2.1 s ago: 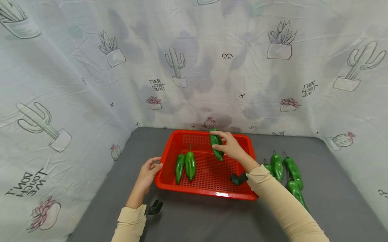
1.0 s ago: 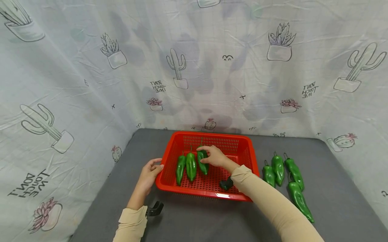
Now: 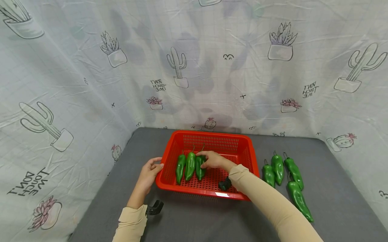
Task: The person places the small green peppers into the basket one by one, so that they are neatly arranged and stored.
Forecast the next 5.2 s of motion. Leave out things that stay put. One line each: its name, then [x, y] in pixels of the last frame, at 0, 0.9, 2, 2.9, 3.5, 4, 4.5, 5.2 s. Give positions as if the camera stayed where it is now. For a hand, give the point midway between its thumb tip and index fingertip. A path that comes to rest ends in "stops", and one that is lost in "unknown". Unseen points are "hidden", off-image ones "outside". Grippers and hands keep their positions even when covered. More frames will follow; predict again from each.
right hand: [196, 162] [200, 154] [255, 135] [303, 183] [296, 193] [292, 193] [289, 193] [290, 188]

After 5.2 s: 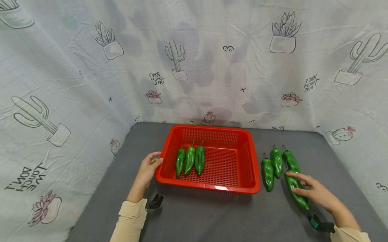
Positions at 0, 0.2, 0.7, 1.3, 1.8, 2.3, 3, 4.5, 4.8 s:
green pepper: [296, 190] [295, 185] [280, 166] [261, 151] [236, 144] [219, 146] [212, 155] [209, 161] [209, 161]
right hand: [289, 182] [287, 176] [275, 160] [254, 144] [229, 137] [213, 140] [205, 150] [205, 153] [207, 147]

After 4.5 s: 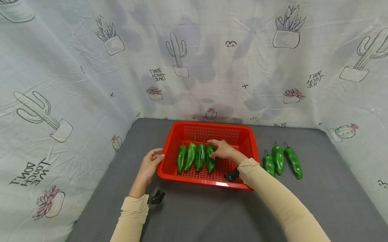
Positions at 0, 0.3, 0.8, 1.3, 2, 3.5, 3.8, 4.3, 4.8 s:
green pepper: [294, 162] [294, 162] [294, 162] [294, 162] [294, 162] [295, 162] [292, 153] [278, 137] [259, 134]
right hand: [206, 149] [208, 144] [222, 134] [251, 125] [283, 138] [286, 155] [284, 146] [272, 131] [253, 126]

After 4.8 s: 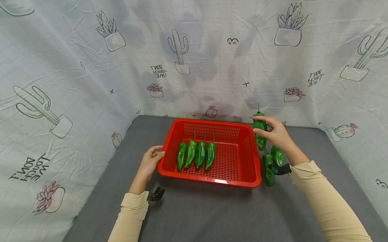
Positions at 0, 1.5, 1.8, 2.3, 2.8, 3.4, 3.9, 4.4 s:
green pepper: [260, 130] [223, 146] [222, 150] [222, 154] [222, 157] stops
right hand: [253, 124] [214, 139] [214, 143] [213, 147] [214, 149] [214, 151] [214, 148] [214, 143]

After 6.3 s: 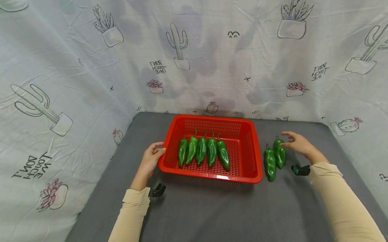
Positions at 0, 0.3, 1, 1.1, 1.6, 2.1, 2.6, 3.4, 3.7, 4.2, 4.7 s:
green pepper: [279, 153] [279, 153] [280, 153] [280, 154] [283, 146] [277, 132] [254, 133] [232, 146] [232, 151] [232, 153] [229, 156]
right hand: [280, 139] [276, 148] [276, 150] [276, 150] [281, 140] [275, 126] [252, 127] [226, 142] [225, 147] [226, 150] [223, 152]

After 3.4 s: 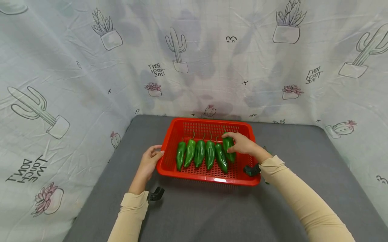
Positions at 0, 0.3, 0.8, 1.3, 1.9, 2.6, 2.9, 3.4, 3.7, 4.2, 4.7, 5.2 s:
green pepper: [229, 149] [229, 153] [229, 156] [227, 158] stops
green pepper: [264, 164] [264, 164] [264, 164] [264, 164] [264, 164] [264, 164] [264, 164] [264, 164] [264, 164] [264, 164] [265, 153] [267, 153]
right hand: [223, 145] [223, 150] [223, 152] [220, 154] [218, 151] [221, 146] [225, 137] [251, 121] [263, 128] [266, 152] [261, 159] [260, 160]

